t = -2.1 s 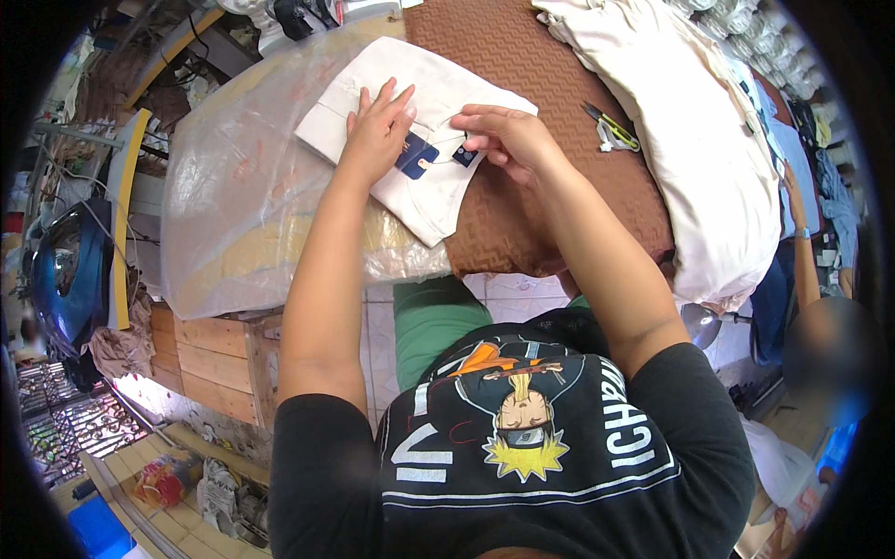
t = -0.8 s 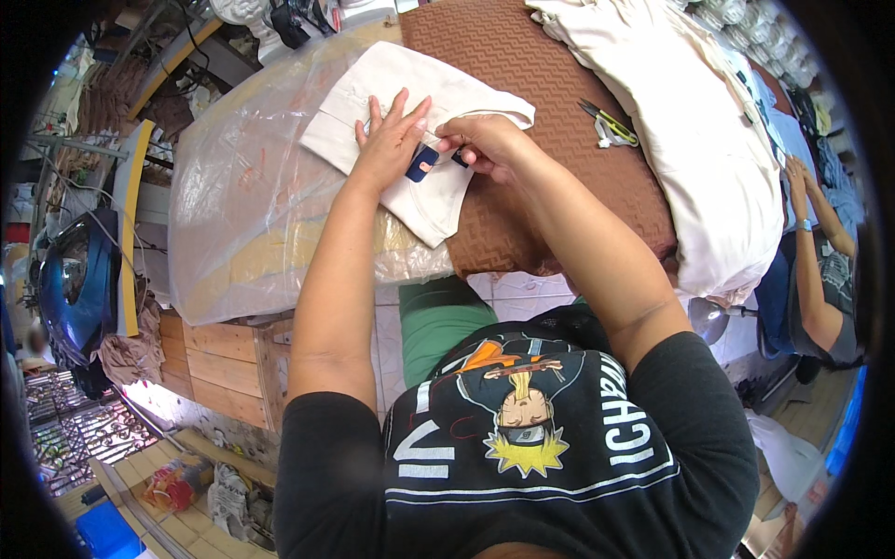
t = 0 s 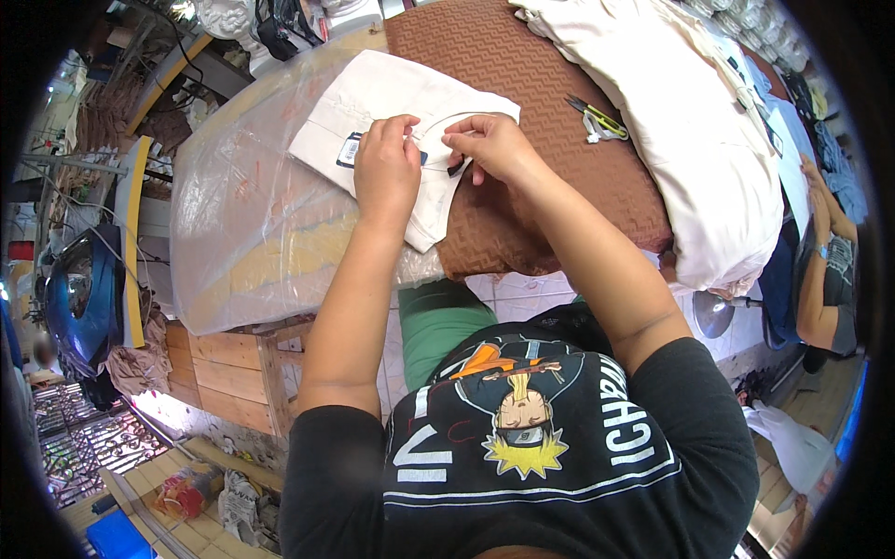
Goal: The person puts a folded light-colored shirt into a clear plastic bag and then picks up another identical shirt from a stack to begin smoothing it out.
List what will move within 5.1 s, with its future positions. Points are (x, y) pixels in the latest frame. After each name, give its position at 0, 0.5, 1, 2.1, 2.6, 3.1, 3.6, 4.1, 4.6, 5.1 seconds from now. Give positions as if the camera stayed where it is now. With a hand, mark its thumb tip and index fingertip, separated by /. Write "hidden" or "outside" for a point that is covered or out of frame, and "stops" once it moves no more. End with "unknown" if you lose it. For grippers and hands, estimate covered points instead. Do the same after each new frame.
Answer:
folded cream shirt with navy hang tag: (400, 133) (395, 132) (378, 122) (371, 153) (360, 152) (360, 152) (357, 153) (348, 156) (350, 152) (355, 169)
clear plastic garment bag: (406, 143) (402, 144) (386, 134) (395, 164) (386, 165) (386, 166) (380, 168) (379, 174) (385, 173) (395, 187)
left hand: (412, 142)/(413, 124) (419, 144)/(415, 136) (417, 145)/(414, 139) (482, 238)/(480, 227) (475, 240)/(476, 229) (481, 235)/(481, 223) (489, 233)/(489, 221) (414, 123)/(422, 97) (438, 132)/(449, 110) (385, 235)/(368, 208)
right hand: (445, 140)/(448, 140) (487, 167)/(482, 174) (435, 149)/(432, 161) (424, 187)/(426, 197) (421, 185)/(424, 180) (452, 167)/(471, 125) (444, 125)/(441, 127) (445, 120)/(439, 122) (446, 158)/(440, 142) (478, 199)/(474, 175)

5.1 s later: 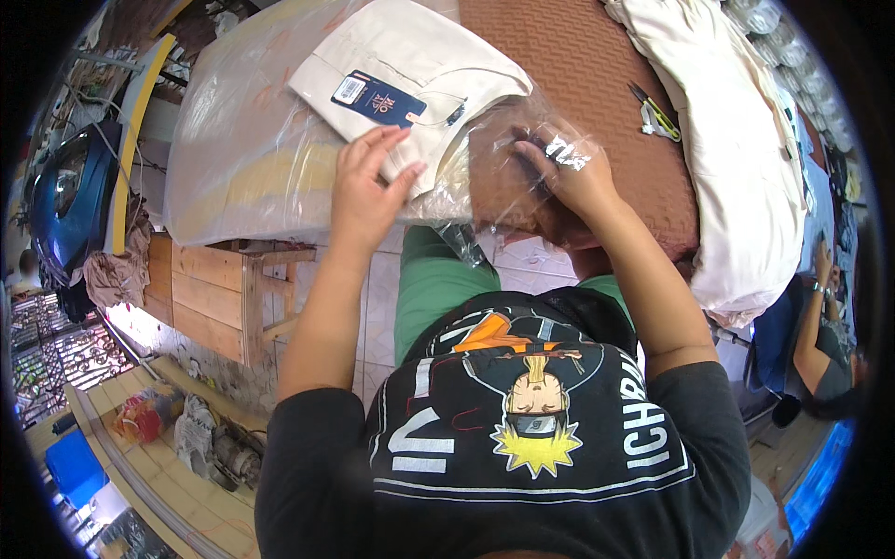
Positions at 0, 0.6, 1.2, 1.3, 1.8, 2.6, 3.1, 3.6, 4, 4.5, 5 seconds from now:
folded cream shirt with navy hang tag: (403, 87) (402, 87) (401, 85) (401, 84) (384, 94) (469, 60) (469, 60) (469, 60) (474, 85) stops
clear plastic garment bag: (436, 119) (436, 116) (428, 112) (428, 110) (401, 135) (483, 100) (478, 93) (477, 87) stops
left hand: (416, 164)/(405, 132) (407, 200)/(375, 167) (355, 141)/(371, 136) (349, 143)/(368, 138) (338, 46)/(383, 27) (354, 130)/(351, 97) (420, 171)/(431, 120) (424, 164)/(435, 142) (394, 133)/(404, 137) (398, 128)/(407, 136) (387, 137)/(395, 141)
right hand: (523, 153)/(524, 127) (535, 222)/(530, 177) (498, 205)/(478, 172) (490, 206)/(461, 179) (358, 288)/(316, 260) (627, 185)/(625, 169) (591, 147)/(576, 99) (584, 126)/(574, 114) (575, 107)/(570, 109) (572, 103)/(568, 108) (570, 100)/(568, 105)

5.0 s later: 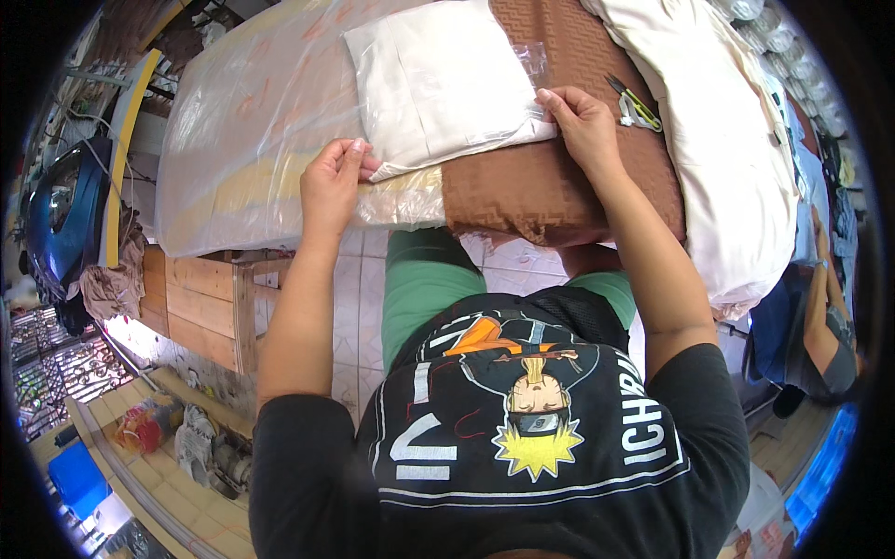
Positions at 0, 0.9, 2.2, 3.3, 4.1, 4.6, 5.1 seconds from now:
clear plastic garment bag: (447, 88) (449, 90) (443, 86) (439, 72) (439, 79) stops
left hand: (361, 144)/(371, 148) (367, 115)/(373, 118) (349, 110)/(336, 100) (442, 130)/(410, 81) unknown
right hand: (544, 96)/(543, 102) (545, 91)/(549, 103) (524, 70)/(527, 80) (476, 120)/(487, 73) (446, 50)/(448, 20) (448, 49)/(446, 25) (488, 28)/(507, 3)

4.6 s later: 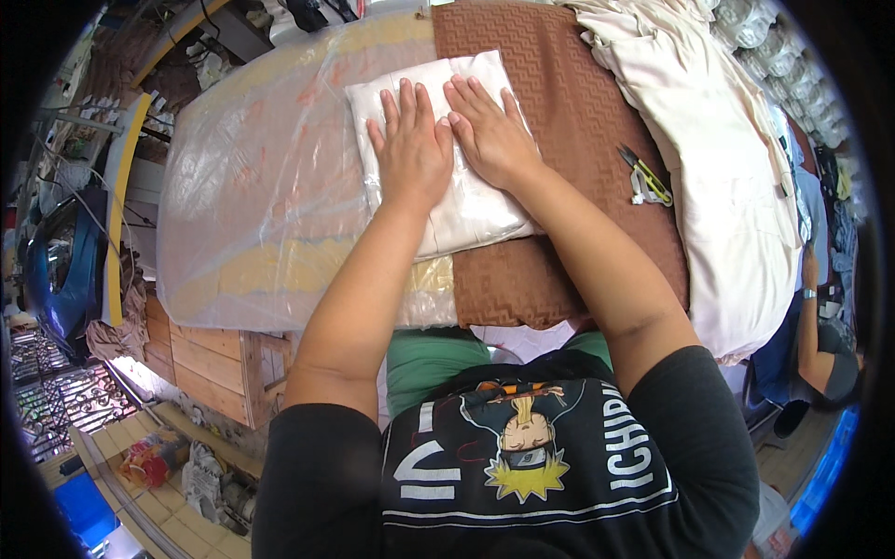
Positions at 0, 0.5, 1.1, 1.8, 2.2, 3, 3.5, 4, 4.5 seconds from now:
folded cream shirt with navy hang tag: (445, 154) (444, 158) (444, 158) (444, 158) (441, 161) (450, 153) (424, 131) (472, 176) (541, 248)
clear plastic garment bag: (445, 154) (446, 158) (446, 158) (446, 158) (443, 161) (452, 152) (424, 131) (472, 176) (539, 249)
right hand: (455, 119)/(452, 87) (497, 91)/(516, 59) (536, 79)/(542, 49) (538, 180)/(550, 128) (443, 271)/(425, 225) (426, 257)/(418, 228) outside (641, 190)/(637, 198) (651, 211)/(639, 177)

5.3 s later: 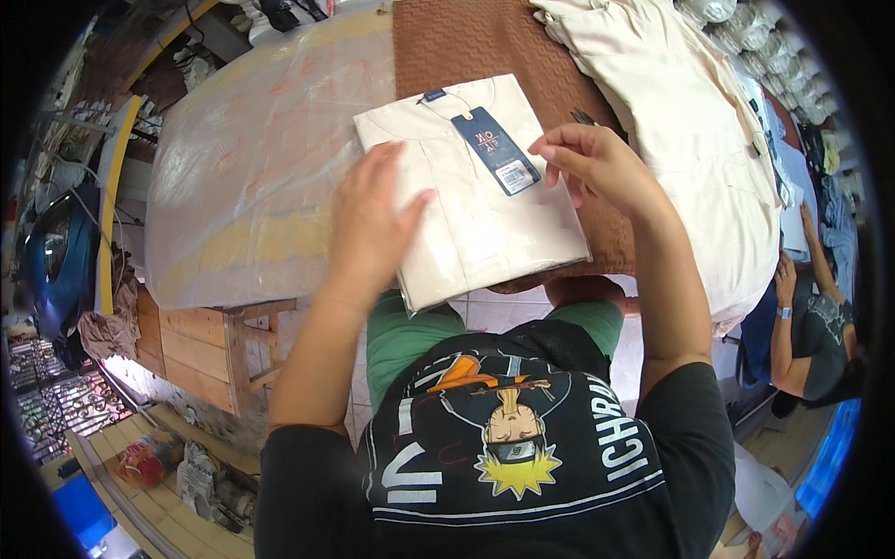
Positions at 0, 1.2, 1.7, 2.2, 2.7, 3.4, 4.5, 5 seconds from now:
folded cream shirt with navy hang tag: (468, 189) (468, 189) (468, 185) (479, 187) (495, 187) (490, 191) (492, 204) (694, 316)
clear plastic garment bag: (468, 190) (468, 190) (468, 186) (479, 189) (494, 188) (490, 191) (492, 204) (692, 315)
left hand: (432, 201)/(398, 144) (527, 288)/(532, 227) (504, 277)/(534, 241) (460, 94)/(444, 68) (492, 111)/(485, 98) (437, 125)/(438, 112) (384, 97)/(384, 94) (257, 147)/(261, 68)
right hand: (547, 152)/(541, 158) (501, 117)/(489, 114) (491, 115)/(484, 121) (532, 106)/(530, 103) (532, 107)/(527, 97) (543, 107)/(541, 117) (581, 133)/(585, 124) (669, 171)/(675, 143)

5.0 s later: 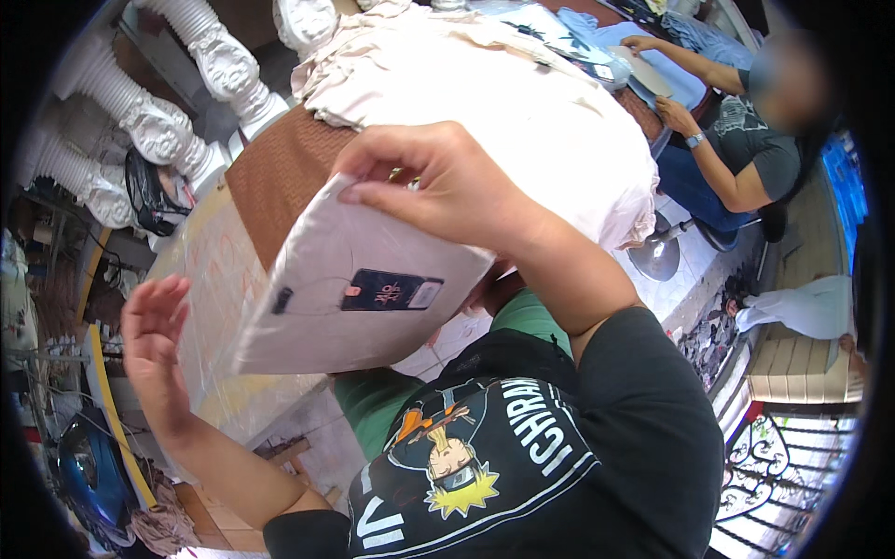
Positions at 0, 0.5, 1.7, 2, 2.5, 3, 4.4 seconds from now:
folded cream shirt with navy hang tag: (361, 286) (419, 233) (316, 248) stops
clear plastic garment bag: (361, 286) (421, 233) (316, 250) stops
left hand: (171, 329)/(156, 284) (292, 291)/(283, 265) (295, 312)/(294, 307) (274, 254)/(242, 239) (328, 263)/(289, 241) (372, 298)/(347, 257) (371, 295)/(335, 255)
right hand: (354, 197)/(347, 176) (420, 128)/(416, 111) (391, 247)/(408, 251) (338, 196)/(340, 171) (339, 204)/(332, 196) (322, 195)/(314, 195) (334, 209)/(332, 216)

